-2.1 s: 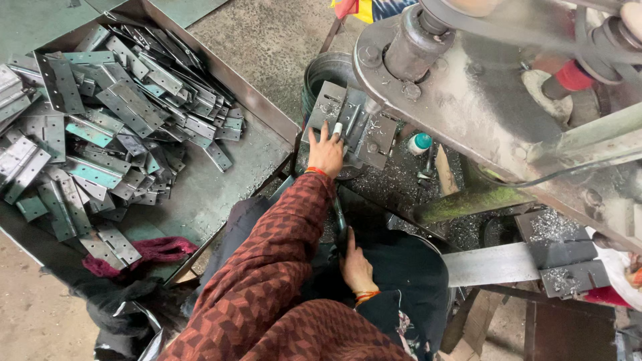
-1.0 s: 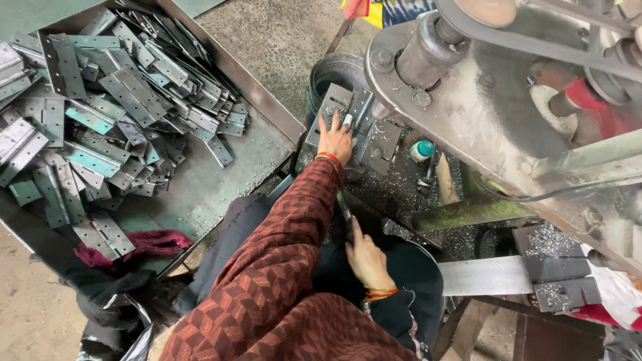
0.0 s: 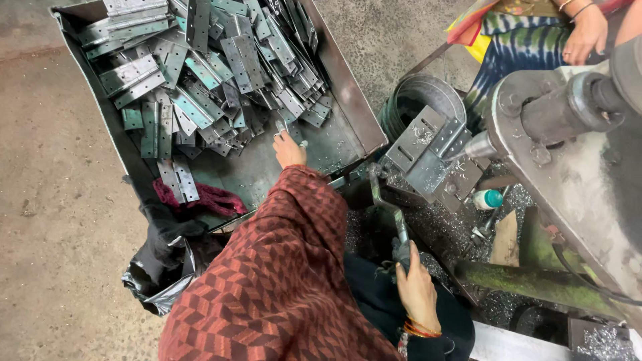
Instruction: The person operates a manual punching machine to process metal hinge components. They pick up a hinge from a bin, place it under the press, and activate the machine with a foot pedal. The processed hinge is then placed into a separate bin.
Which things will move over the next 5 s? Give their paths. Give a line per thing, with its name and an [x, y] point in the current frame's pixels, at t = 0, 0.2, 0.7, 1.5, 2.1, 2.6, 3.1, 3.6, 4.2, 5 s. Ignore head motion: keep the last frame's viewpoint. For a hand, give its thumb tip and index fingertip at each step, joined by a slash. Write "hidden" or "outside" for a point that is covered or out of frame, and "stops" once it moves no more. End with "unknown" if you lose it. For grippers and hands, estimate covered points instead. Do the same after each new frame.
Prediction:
bent metal press lever: [398, 219] [401, 220] [405, 219] [400, 216] [403, 218] [391, 223] [395, 221] [393, 225] [387, 229] [388, 228]
steel hinge: [290, 131] [288, 125] [287, 155] [324, 122] [438, 162] [436, 156] [436, 156] [442, 155] [445, 148] [445, 143]
left hand: [305, 144]/[284, 132] [308, 142]/[286, 130] [284, 175]/[278, 154] [331, 144]/[313, 117] [398, 188]/[404, 177] [399, 173]/[406, 169] [411, 173]/[407, 170] [413, 180]/[413, 166] [415, 168]/[420, 156] [420, 156]/[420, 148]
right hand: [399, 265]/[416, 241] [400, 266]/[416, 242] [404, 264]/[420, 239] [396, 259]/[412, 233] [396, 257]/[414, 232] [380, 267]/[401, 242] [389, 262]/[409, 239] [383, 266]/[405, 240] [376, 267]/[398, 240] [379, 264]/[399, 238]

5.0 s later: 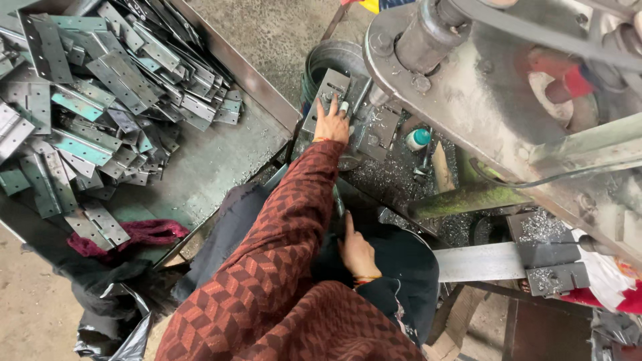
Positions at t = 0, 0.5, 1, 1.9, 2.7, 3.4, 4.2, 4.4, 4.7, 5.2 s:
steel hinge: [358, 105] [345, 134] [351, 129] [350, 129] [350, 125] [355, 115] [358, 118] [358, 115] [356, 114] [363, 103]
left hand: [346, 125]/[345, 117] [332, 166]/[330, 159] [330, 161]/[335, 149] [333, 160]/[336, 149] [338, 149]/[337, 140] [346, 145]/[339, 134] [344, 147]/[345, 136] [345, 145]/[345, 136] [344, 143]/[343, 135] [348, 131]/[347, 122]
right hand: [339, 240]/[350, 209] [345, 233]/[354, 202] [354, 212]/[366, 191] [345, 172]/[349, 148] [335, 236]/[353, 211] [341, 237]/[357, 208] [341, 244]/[356, 213] [334, 243]/[350, 215] [344, 237]/[356, 208] [340, 238]/[355, 208]

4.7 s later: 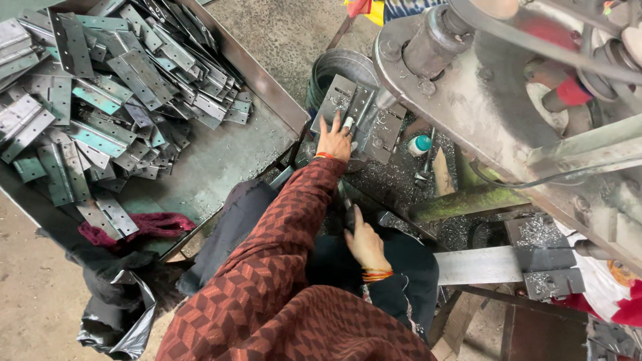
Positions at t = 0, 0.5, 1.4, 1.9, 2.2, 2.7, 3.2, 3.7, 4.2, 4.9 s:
bent metal press lever: [345, 196] [345, 197] [345, 193] [341, 201] [342, 190] [345, 190] [350, 193] [356, 199] [363, 198] [365, 197]
teal-tinted steel hinge: [108, 218] [108, 218] [108, 218] [108, 218] [108, 218] [94, 192] [81, 178] [174, 197] [268, 130] [378, 136]
left hand: [348, 143]/[348, 135] [352, 131]/[352, 123] [353, 130]/[353, 120] [352, 145]/[346, 130] [247, 159]/[232, 141] [131, 168]/[106, 157] [112, 183]/[84, 167] [182, 187]/[154, 184] [261, 145]/[256, 120] [362, 168]/[366, 160]
right hand: [346, 233]/[358, 205] [342, 234]/[357, 205] [347, 233]/[358, 202] [338, 237]/[355, 209] [350, 230]/[365, 207] [354, 230]/[366, 205] [358, 234]/[369, 207] [357, 240]/[370, 212] [362, 236]/[375, 208] [365, 235]/[378, 206]

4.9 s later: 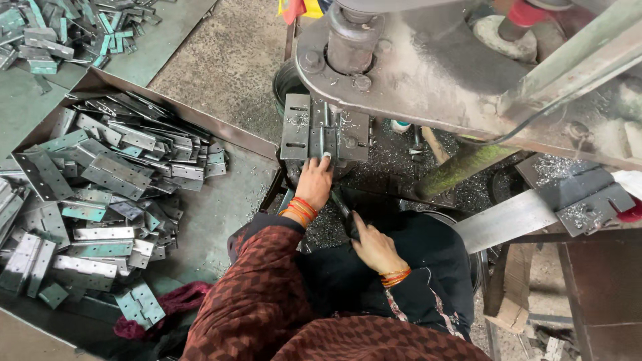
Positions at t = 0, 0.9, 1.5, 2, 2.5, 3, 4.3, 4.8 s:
bent metal press lever: [341, 206] [343, 221] [340, 222] [339, 225] [341, 215] [342, 213] [333, 215] [333, 217]
teal-tinted steel hinge: [325, 145] [327, 145] [325, 136] [323, 128] [324, 126] [324, 120] [317, 155] [309, 149]
left hand: [327, 180]/[329, 170] [328, 173]/[323, 164] [324, 163]/[320, 159] [330, 150]/[327, 146] [328, 154]/[322, 147] [326, 151]/[324, 140] [314, 186]/[313, 179] [307, 182]/[305, 170]
right hand: [354, 243]/[355, 210] [355, 263]/[359, 227] [353, 264]/[357, 230] [352, 262]/[354, 229] [360, 249]/[358, 216] [358, 248]/[358, 214] [350, 245]/[351, 213] [351, 217]/[359, 195]

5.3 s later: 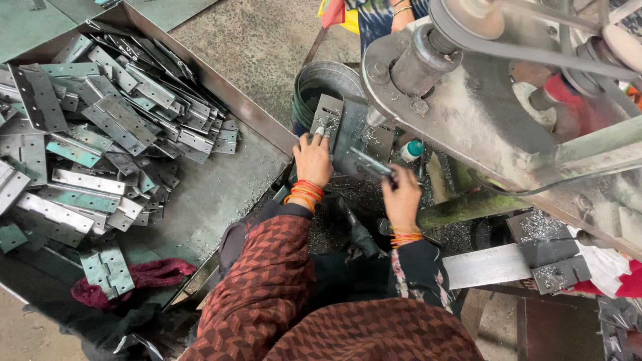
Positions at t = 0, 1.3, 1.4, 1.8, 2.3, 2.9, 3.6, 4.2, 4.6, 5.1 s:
bent metal press lever: [347, 213] [346, 202] [343, 208] [342, 211] [342, 214] [341, 217] [338, 219] [338, 200] stops
teal-tinted steel hinge: [371, 165] [350, 142] [350, 142] [349, 139] [352, 128] [353, 126] [353, 118] [355, 134] stops
teal-tinted steel hinge: [107, 271] [107, 271] [107, 271] [107, 271] [107, 271] [107, 271] [107, 271] [107, 271] [84, 243] [107, 251]
maroon rag: [139, 278] [139, 278] [139, 278] [139, 278] [139, 278] [139, 278] [139, 278] [139, 278] [139, 278] [106, 269]
left hand: [325, 160]/[325, 140] [334, 173]/[337, 159] [337, 172]/[337, 158] [338, 164]/[339, 156] [342, 154]/[340, 150] [350, 151]/[344, 147] [346, 148]/[342, 141] [215, 181]/[201, 161] [119, 224]/[108, 216] [127, 224]/[123, 221]
right hand: [385, 179]/[390, 167] [347, 233]/[358, 207] [343, 241]/[355, 215] [341, 242]/[353, 216] [336, 241]/[350, 220] [337, 246]/[351, 224] [334, 248]/[347, 224] [346, 226]/[355, 210] stops

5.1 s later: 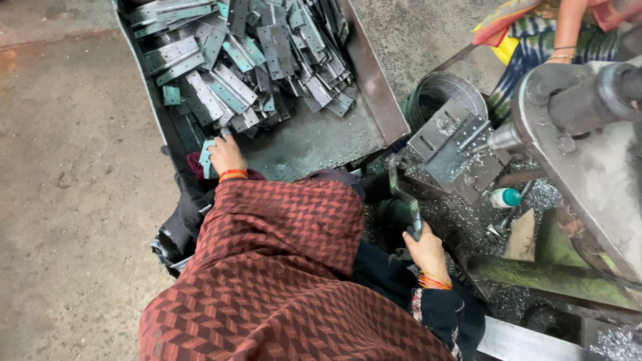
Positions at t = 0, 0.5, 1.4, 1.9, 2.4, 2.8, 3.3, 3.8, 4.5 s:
teal-tinted steel hinge: [459, 150] [459, 150] [473, 120] hidden hidden hidden hidden hidden hidden
teal-tinted steel hinge: [214, 155] [294, 109] [456, 145] [460, 139] [465, 137] [464, 139] [459, 135] stops
maroon rag: [206, 168] [226, 167] stops
left hand: [229, 144]/[227, 140] [280, 128]/[287, 112] [426, 183]/[427, 165] [433, 169]/[435, 160] [428, 168]/[432, 160] [432, 169]/[429, 159] [435, 162]/[431, 157] [433, 164]/[429, 160] [440, 160]/[436, 157]
right hand: [404, 233]/[422, 221] [402, 232]/[422, 220] [402, 231]/[421, 216] [395, 237]/[416, 222] [406, 229]/[422, 217] [386, 234]/[404, 224] [394, 235]/[414, 222] [402, 234]/[422, 220] [398, 236]/[415, 222]

